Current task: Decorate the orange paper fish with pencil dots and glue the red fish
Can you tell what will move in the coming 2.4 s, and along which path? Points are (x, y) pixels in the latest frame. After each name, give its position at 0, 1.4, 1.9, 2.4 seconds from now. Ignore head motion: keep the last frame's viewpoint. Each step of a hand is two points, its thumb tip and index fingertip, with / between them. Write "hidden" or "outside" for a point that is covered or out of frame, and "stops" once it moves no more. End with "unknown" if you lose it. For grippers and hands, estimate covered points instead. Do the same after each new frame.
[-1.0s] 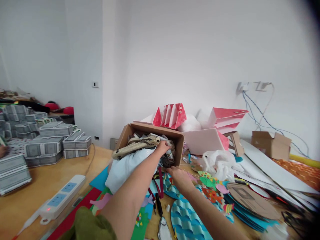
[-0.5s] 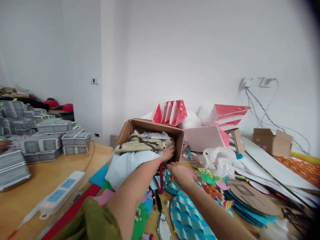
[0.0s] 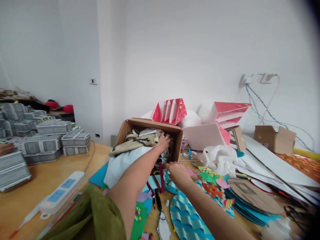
left hand: (172, 146)/(174, 142) (165, 151)/(166, 148) (166, 149)/(167, 145) (167, 161)/(173, 156)

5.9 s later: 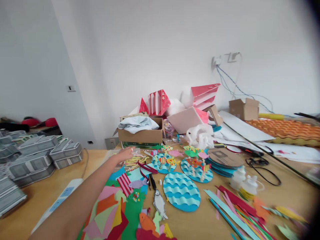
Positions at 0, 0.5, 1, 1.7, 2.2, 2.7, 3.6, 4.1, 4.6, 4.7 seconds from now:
blue marker pen: (226, 218) (226, 218) (226, 218) (226, 218) (226, 218) (226, 218) (230, 237) outside outside outside

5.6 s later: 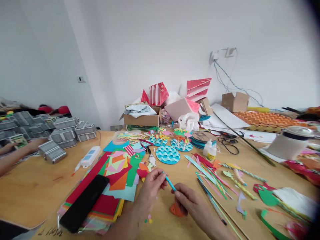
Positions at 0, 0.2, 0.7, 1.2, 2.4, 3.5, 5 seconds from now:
orange paper fish: (177, 210) (177, 210) (177, 210) (177, 210) (177, 210) (186, 211) (178, 203)
blue marker pen: (171, 185) (172, 188) (182, 198) (195, 192) (225, 204) hidden (207, 226)
small blue marker cap: (165, 176) (169, 182) (159, 170) (182, 176) (179, 177) stops
left hand: (168, 175)/(167, 179) (171, 181)/(170, 186) (158, 165)/(158, 169) (182, 172)/(181, 172) (170, 235)/(171, 231) (177, 226)/(179, 216) (179, 236)/(180, 216)
right hand: (173, 190)/(176, 200) (169, 188)/(170, 198) (176, 196)/(170, 193) (192, 195)/(185, 193) (209, 193)/(207, 184) unknown

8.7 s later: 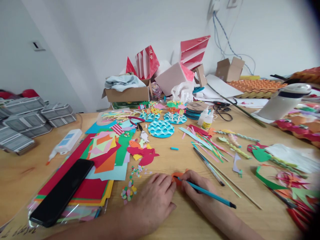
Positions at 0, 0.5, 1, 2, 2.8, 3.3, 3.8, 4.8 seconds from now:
blue marker pen: (205, 192) (205, 192) (205, 192) (205, 192) (215, 190) (216, 202) (210, 197) (208, 197)
right hand: (183, 181)/(182, 186) (182, 181)/(181, 185) (183, 181)/(182, 186) (184, 182)/(183, 186) (189, 179)/(189, 184) (189, 188)/(187, 191) (187, 185)/(185, 187) (186, 187)/(184, 188)

